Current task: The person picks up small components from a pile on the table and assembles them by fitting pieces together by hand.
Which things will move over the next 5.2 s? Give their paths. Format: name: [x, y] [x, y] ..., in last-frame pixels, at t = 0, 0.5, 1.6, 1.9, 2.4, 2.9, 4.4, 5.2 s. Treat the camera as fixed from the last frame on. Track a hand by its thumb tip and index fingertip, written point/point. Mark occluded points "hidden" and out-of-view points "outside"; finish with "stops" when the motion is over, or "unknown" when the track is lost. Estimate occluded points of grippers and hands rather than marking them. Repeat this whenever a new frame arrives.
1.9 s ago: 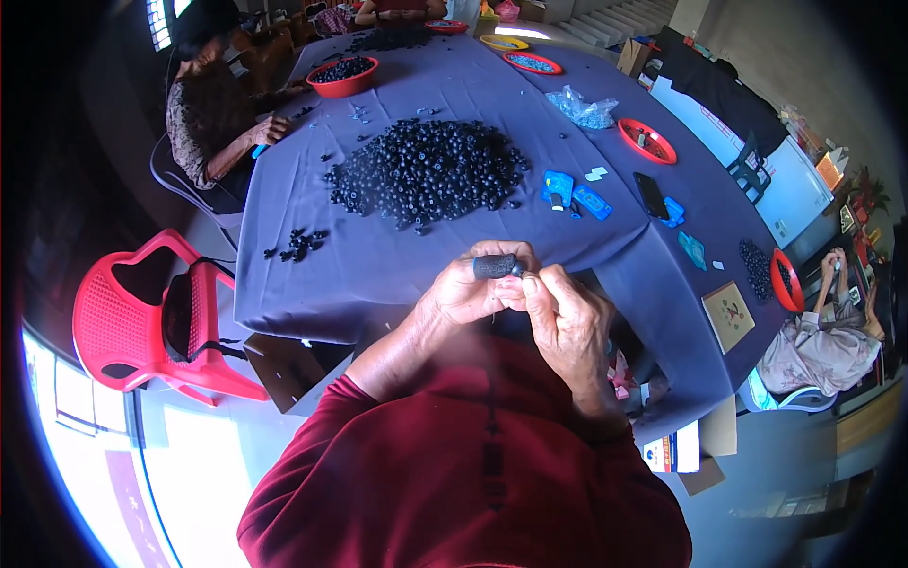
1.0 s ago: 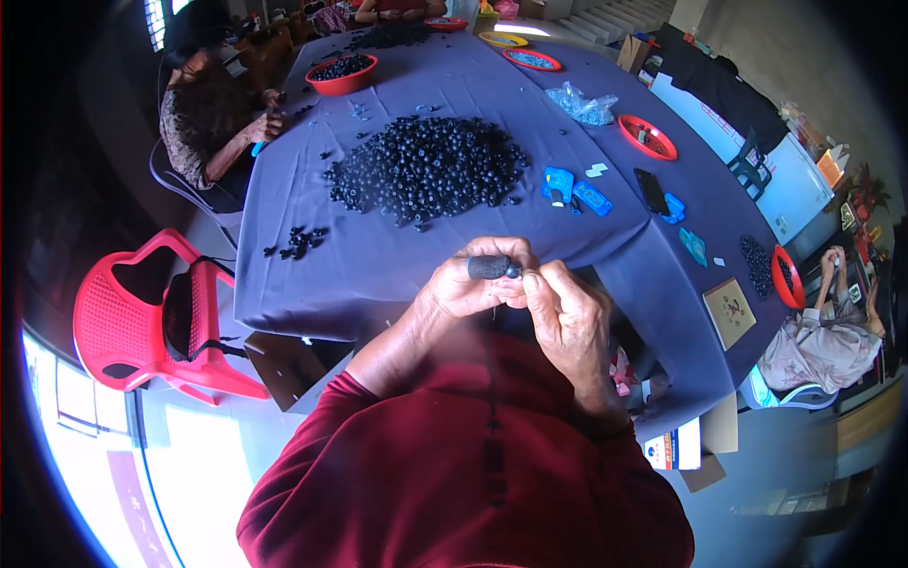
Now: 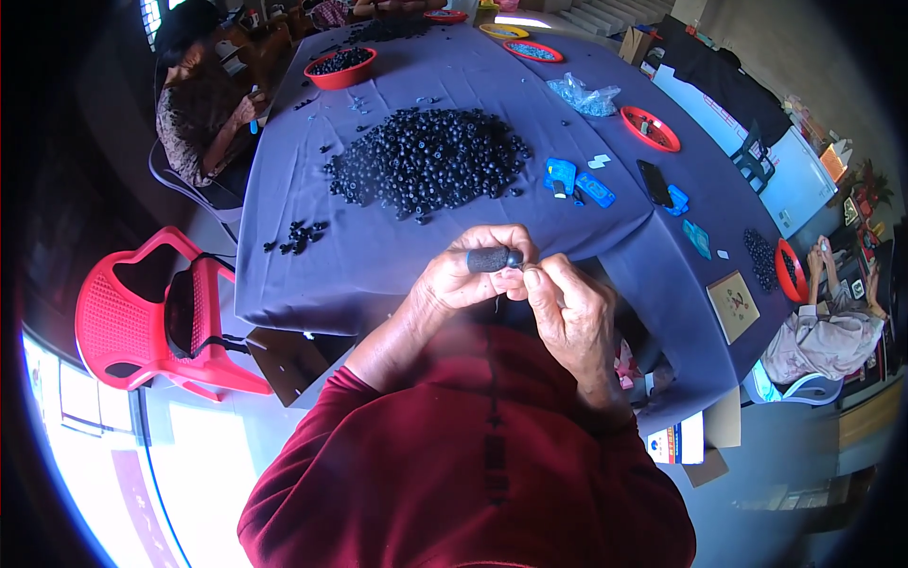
small black plastic component: [514, 258] [519, 254] [524, 246] [525, 249] [526, 247] [523, 246] [499, 236] [518, 251]
small thin metal blade tool: [526, 266] [531, 259] [536, 252] [538, 254] [534, 257] [552, 259] [529, 276] [533, 254]
left hand: [500, 255]/[521, 263] [496, 254]/[528, 255] [508, 251]/[529, 252] [504, 253]/[532, 251] [514, 250]/[532, 253] [507, 242]/[526, 244] [480, 227]/[502, 248] [501, 245]/[516, 261]
right hand: [535, 270]/[534, 280] [539, 265]/[540, 276] [540, 259]/[539, 269] [544, 261]/[542, 270] [538, 261]/[542, 270] [551, 263]/[549, 241] [526, 280]/[529, 257] [540, 259]/[543, 268]

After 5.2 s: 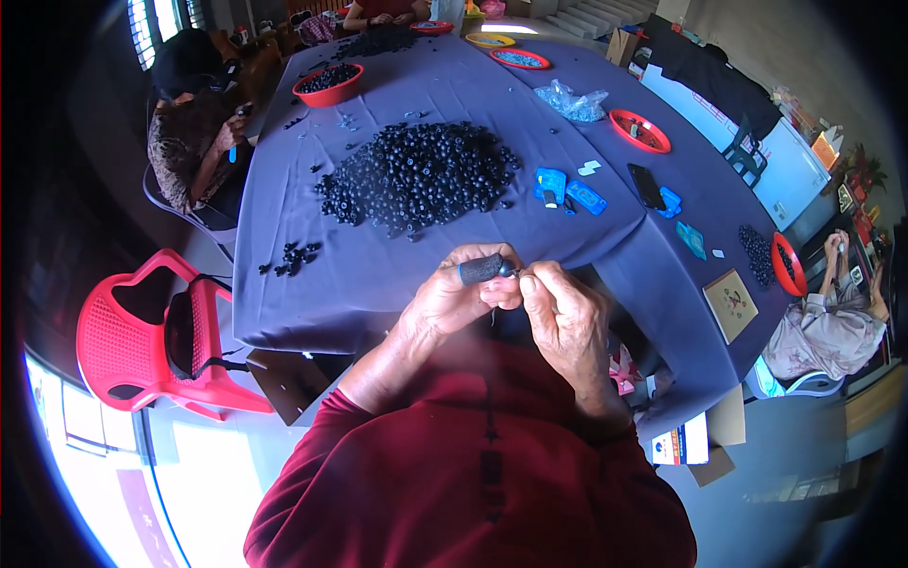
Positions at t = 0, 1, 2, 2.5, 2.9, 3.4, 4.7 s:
small black plastic component: hidden hidden hidden hidden [455, 221] [497, 243] [522, 266]
small thin metal blade tool: [521, 271] [516, 276] [507, 282] [507, 275] [517, 267] [534, 260] [541, 276]
left hand: [488, 264]/[505, 278] [370, 231]/[369, 228] [368, 222]/[356, 217] [355, 204]/[355, 197] [441, 221]/[454, 211] [484, 244]/[502, 235] [513, 268]/[521, 248]
right hand: [528, 276]/[532, 284] [521, 280]/[525, 276] [514, 285]/[519, 283] [509, 279]/[515, 281] [522, 272]/[527, 274] [540, 266]/[541, 268] [530, 279]/[533, 253]

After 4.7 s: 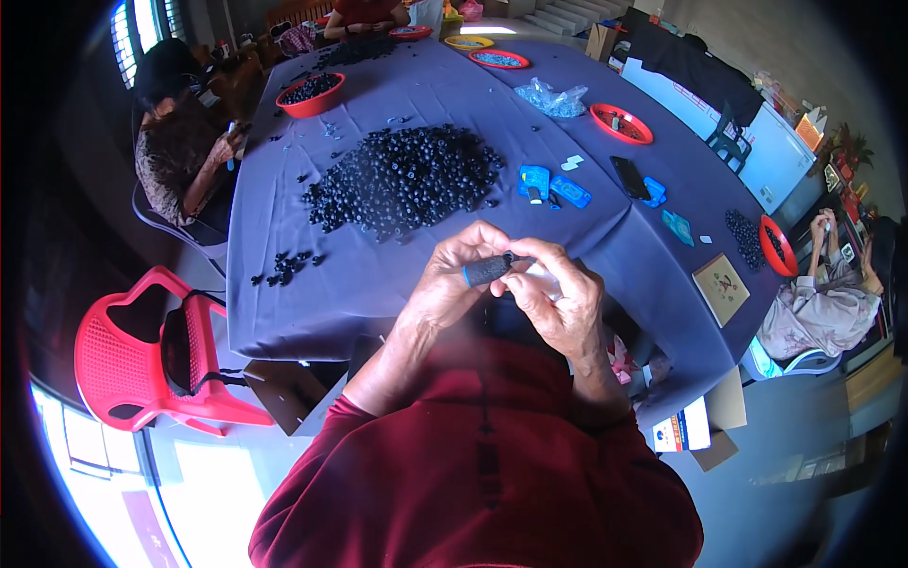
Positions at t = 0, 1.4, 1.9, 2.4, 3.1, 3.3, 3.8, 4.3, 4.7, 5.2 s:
left hand: [500, 263]/[507, 243] [504, 268]/[516, 259] stops
right hand: [517, 272]/[519, 246] [534, 265]/[534, 263] [533, 264]/[532, 268] [530, 268]/[532, 274] [518, 275]/[528, 283] [532, 269]/[536, 283] [533, 265]/[537, 280] [532, 266]/[538, 280] [522, 273]/[527, 283] [527, 267]/[532, 280]

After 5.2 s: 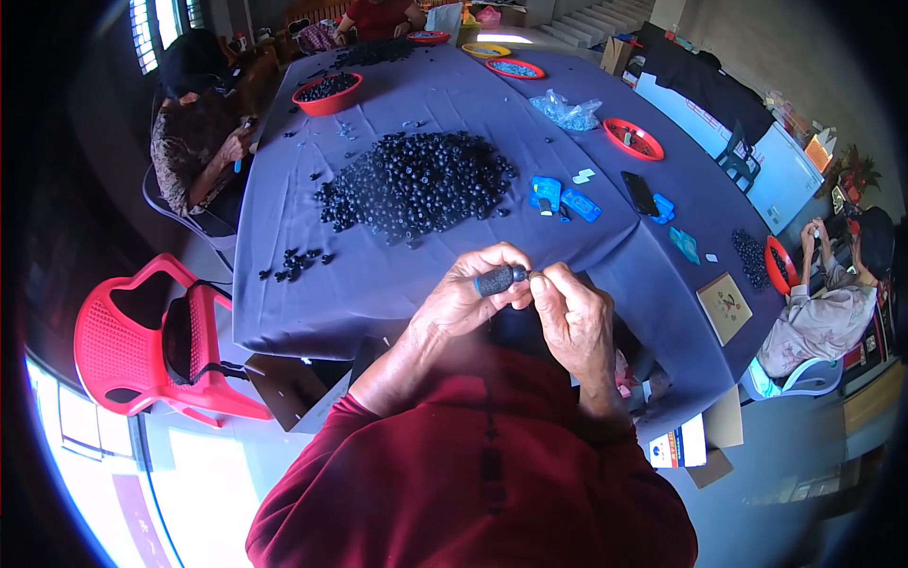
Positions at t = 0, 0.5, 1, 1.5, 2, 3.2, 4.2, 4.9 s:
left hand: [512, 275]/[528, 273] [511, 275]/[529, 273] [510, 276]/[527, 273] [510, 274]/[527, 273] [502, 276]/[526, 279] [505, 275]/[530, 283] [381, 242]/[381, 235] [349, 246]/[347, 235]

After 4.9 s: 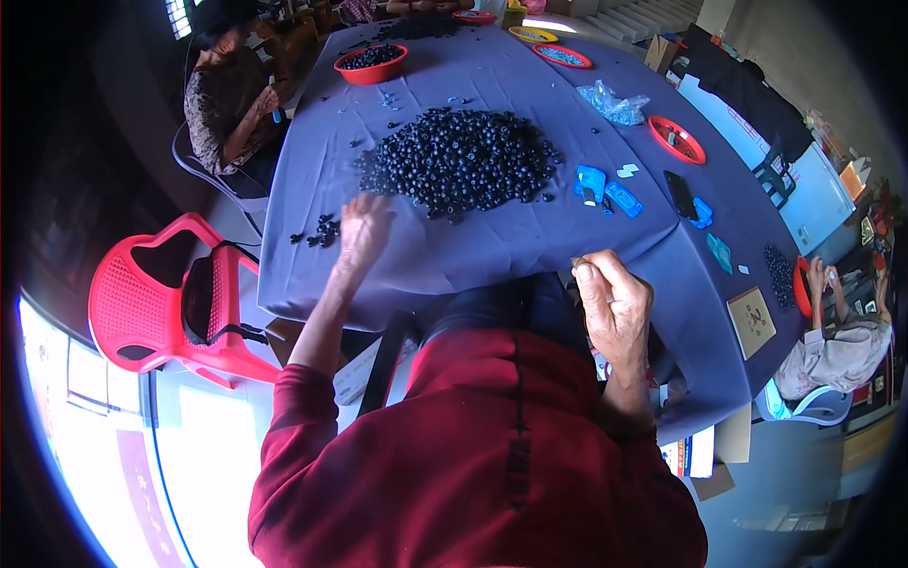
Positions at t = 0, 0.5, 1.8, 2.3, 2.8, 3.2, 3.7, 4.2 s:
left hand: [387, 216]/[385, 204] [426, 220]/[422, 211] [569, 282]/[569, 262] [545, 252]/[572, 240] [546, 250]/[567, 243] [552, 261]/[572, 260] [544, 254]/[574, 252] [551, 260]/[570, 256]
right hand: [584, 265]/[582, 267] [579, 262]/[579, 266] [579, 276]/[575, 247] [584, 270]/[583, 248] [594, 257]/[591, 261] [584, 262]/[584, 274] [583, 262]/[586, 272] [583, 262]/[591, 277]

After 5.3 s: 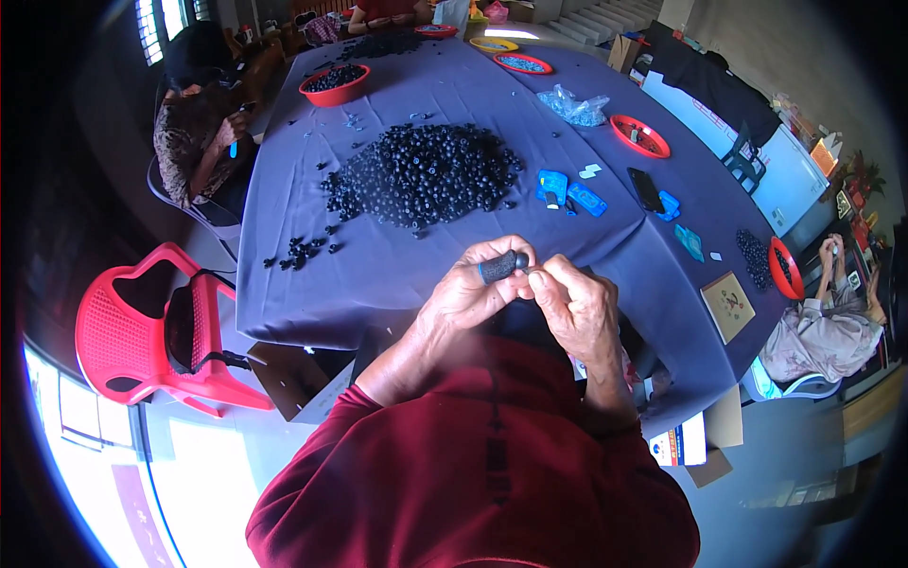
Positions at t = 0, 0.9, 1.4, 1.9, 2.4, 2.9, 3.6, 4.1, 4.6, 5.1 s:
right hand: [534, 274]/[541, 282] [552, 268]/[545, 274] [539, 276]/[544, 287] [535, 277]/[543, 288] [535, 274]/[545, 287] [530, 278]/[539, 290] [532, 276]/[542, 288] [536, 272]/[545, 283] stops

